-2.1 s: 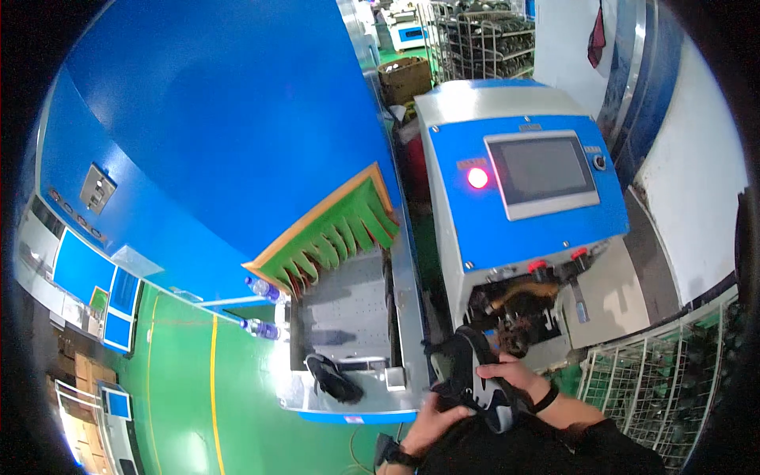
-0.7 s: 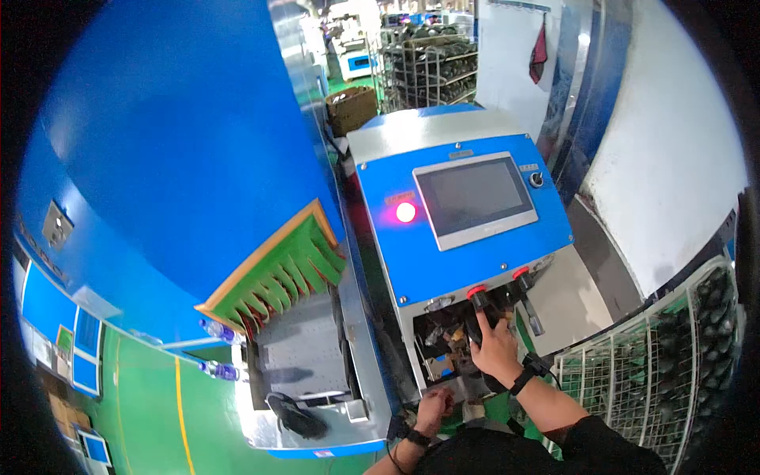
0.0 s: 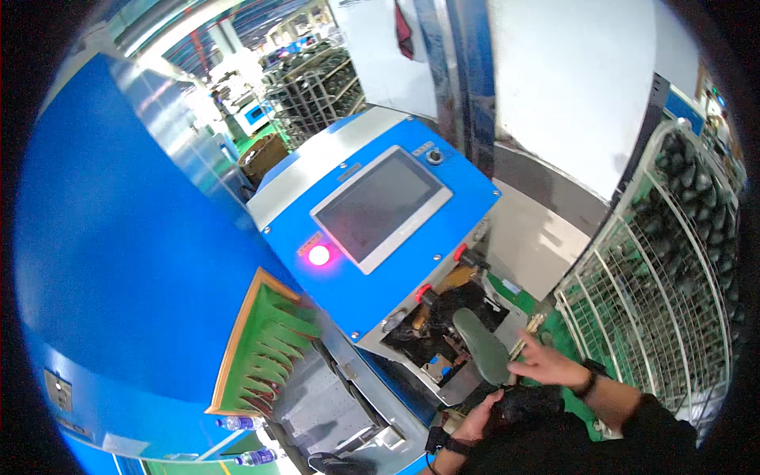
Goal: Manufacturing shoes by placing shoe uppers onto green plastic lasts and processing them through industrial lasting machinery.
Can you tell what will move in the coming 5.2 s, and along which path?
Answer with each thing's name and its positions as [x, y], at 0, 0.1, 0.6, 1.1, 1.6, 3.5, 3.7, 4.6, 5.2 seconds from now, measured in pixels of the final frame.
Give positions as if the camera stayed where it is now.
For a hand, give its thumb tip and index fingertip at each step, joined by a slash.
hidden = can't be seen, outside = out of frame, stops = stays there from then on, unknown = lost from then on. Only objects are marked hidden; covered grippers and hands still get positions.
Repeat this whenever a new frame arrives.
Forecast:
black sneaker with white stripe: [526, 406] [520, 407] [498, 416] [474, 423] [450, 430] hidden hidden hidden hidden
green plastic shoe last: [482, 346] [486, 343] [659, 302] hidden hidden hidden hidden hidden hidden
black sneaker with white stripe: hidden hidden hidden hidden hidden hidden hidden [455, 374] [512, 324]
left hand: [497, 392]/[512, 399] [499, 393]/[510, 397] [483, 376]/[483, 371] [545, 363]/[533, 361] [439, 456]/[430, 447] [332, 369]/[315, 365] [302, 379]/[290, 376] [442, 388]/[427, 399] [488, 383]/[491, 392]
right hand: [512, 373]/[522, 336] [499, 356]/[496, 334] [643, 336]/[656, 321] [686, 324]/[690, 321] [616, 308]/[616, 299] [382, 318]/[372, 282] [379, 334]/[361, 293] [463, 389]/[444, 329] [512, 328]/[496, 289]

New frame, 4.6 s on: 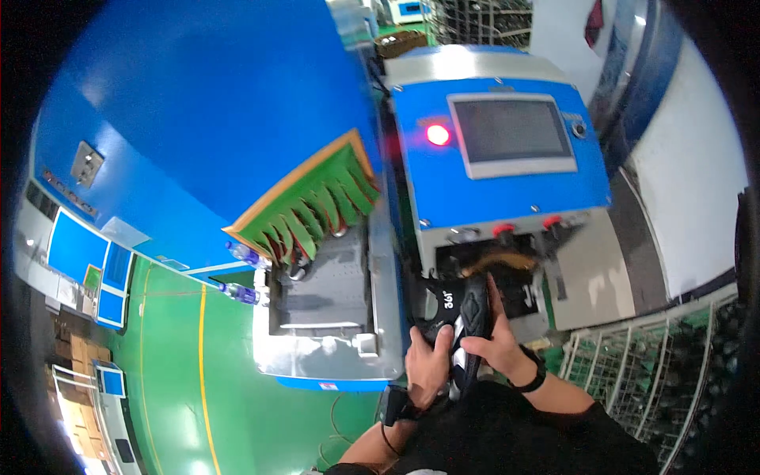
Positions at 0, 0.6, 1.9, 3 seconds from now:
black sneaker with white stripe: [463, 327] [532, 322] [512, 306] [442, 381]
left hand: [442, 331]/[421, 333] [478, 357]/[473, 367] [498, 318]/[492, 298] [449, 392]/[435, 377]
right hand: [463, 344]/[483, 280] [532, 324]/[542, 280] [502, 315]/[540, 291] [506, 343]/[522, 312]

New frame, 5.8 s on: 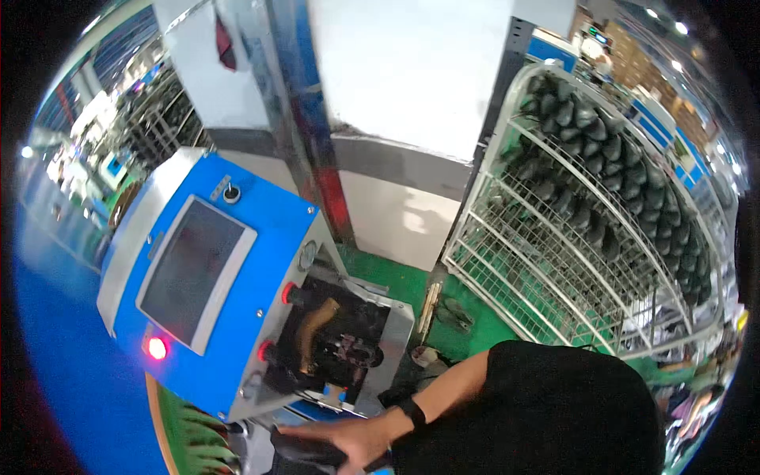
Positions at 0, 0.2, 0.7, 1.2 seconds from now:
black sneaker with white stripe: [311, 455] [388, 431] [427, 320] [387, 307]
left hand: outside/[300, 469] [405, 460]/[377, 448] [401, 401]/[410, 410] [367, 385]/[376, 384]
right hand: outside/[284, 429] [380, 435]/[329, 411] [391, 342]/[365, 302] [352, 341]/[319, 315]

